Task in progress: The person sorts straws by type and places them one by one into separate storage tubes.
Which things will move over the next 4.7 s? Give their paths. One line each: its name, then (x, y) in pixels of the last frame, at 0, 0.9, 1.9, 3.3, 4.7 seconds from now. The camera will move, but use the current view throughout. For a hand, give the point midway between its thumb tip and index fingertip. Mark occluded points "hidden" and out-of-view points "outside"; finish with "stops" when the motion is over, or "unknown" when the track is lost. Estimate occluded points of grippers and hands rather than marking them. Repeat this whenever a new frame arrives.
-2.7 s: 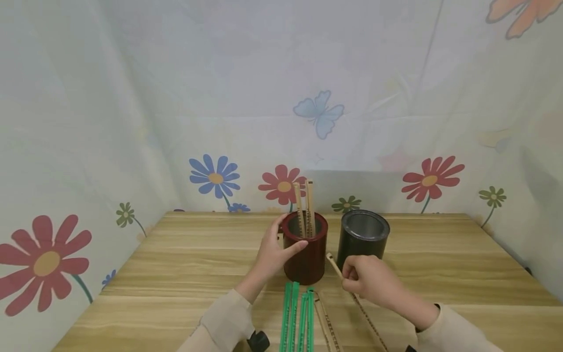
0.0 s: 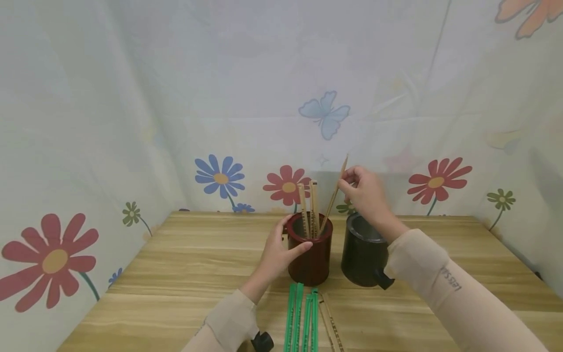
brown paper-wrapped straw: (332, 201) (321, 213) stops
right hand: (333, 180) (318, 204) (318, 208) (332, 213) (333, 266)

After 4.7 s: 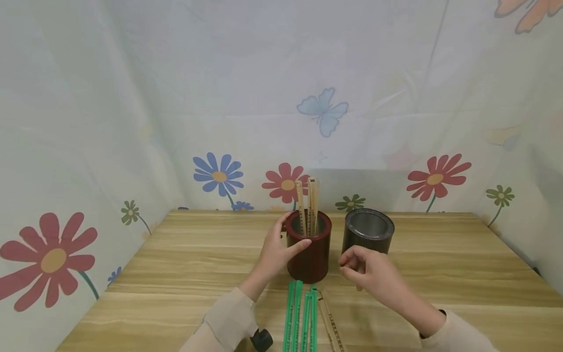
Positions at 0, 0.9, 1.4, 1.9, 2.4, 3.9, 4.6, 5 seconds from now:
brown paper-wrapped straw: (333, 325) (333, 325) (333, 325) (336, 326) (336, 328) (350, 314) (356, 281) (352, 245)
right hand: (332, 264) (329, 302) (328, 309) (328, 309) (327, 309) (335, 293) (340, 239) (343, 208)

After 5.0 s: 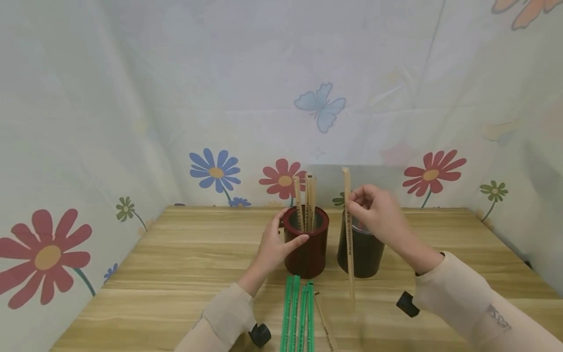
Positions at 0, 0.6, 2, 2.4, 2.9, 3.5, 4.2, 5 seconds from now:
brown paper-wrapped straw: (350, 241) (345, 188) (326, 193) (322, 200) (320, 204) stops
right hand: (341, 204) (345, 157) (324, 176) (318, 191) (315, 199) (316, 203) (327, 192) (342, 203)

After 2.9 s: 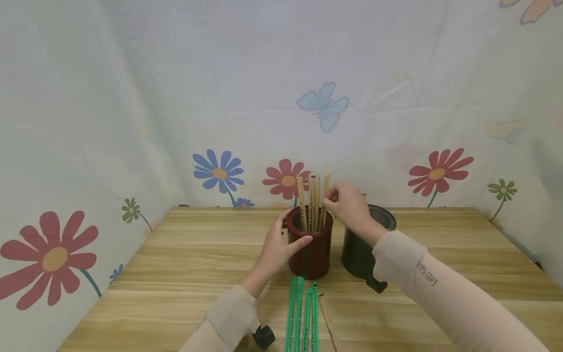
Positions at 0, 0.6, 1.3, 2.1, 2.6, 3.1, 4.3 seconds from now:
right hand: (319, 200) (320, 203) (331, 193) (345, 204) (348, 225) (351, 244) (324, 304)

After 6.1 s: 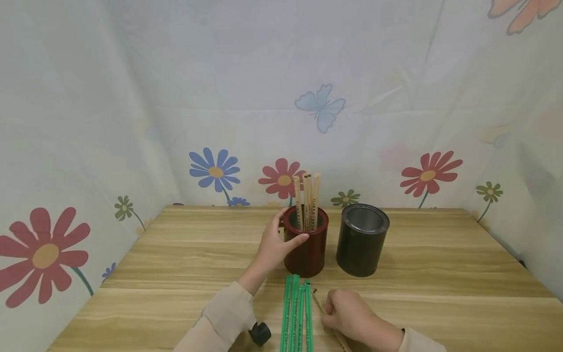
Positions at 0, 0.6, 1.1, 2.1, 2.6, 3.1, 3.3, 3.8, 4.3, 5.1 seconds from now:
brown paper-wrapped straw: (328, 322) (339, 318) (350, 300) (344, 244) (340, 197) (334, 166) (331, 166) (326, 175) (321, 187) (319, 201)
right hand: (322, 313) (326, 301) (331, 269) (332, 210) (336, 168) (336, 145) (334, 144) (327, 158) (320, 173) (316, 194)

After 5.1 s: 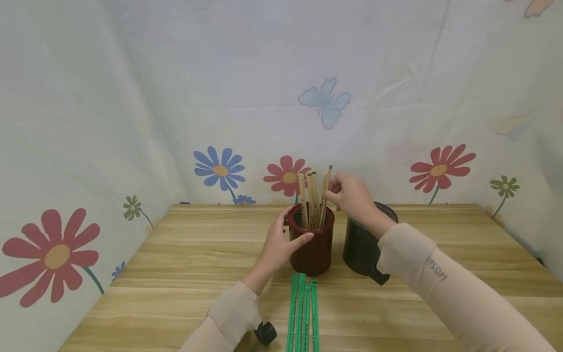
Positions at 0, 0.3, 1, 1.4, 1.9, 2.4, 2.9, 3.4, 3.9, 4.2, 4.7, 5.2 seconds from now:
left hand: (299, 216) (299, 216) (298, 217) (299, 217) (298, 214) (299, 231) (299, 270) (291, 295) (290, 300) (289, 303) (284, 299) (285, 295)
right hand: (321, 192) (319, 198) (318, 200) (323, 202) (327, 205) (359, 210) (373, 213) stops

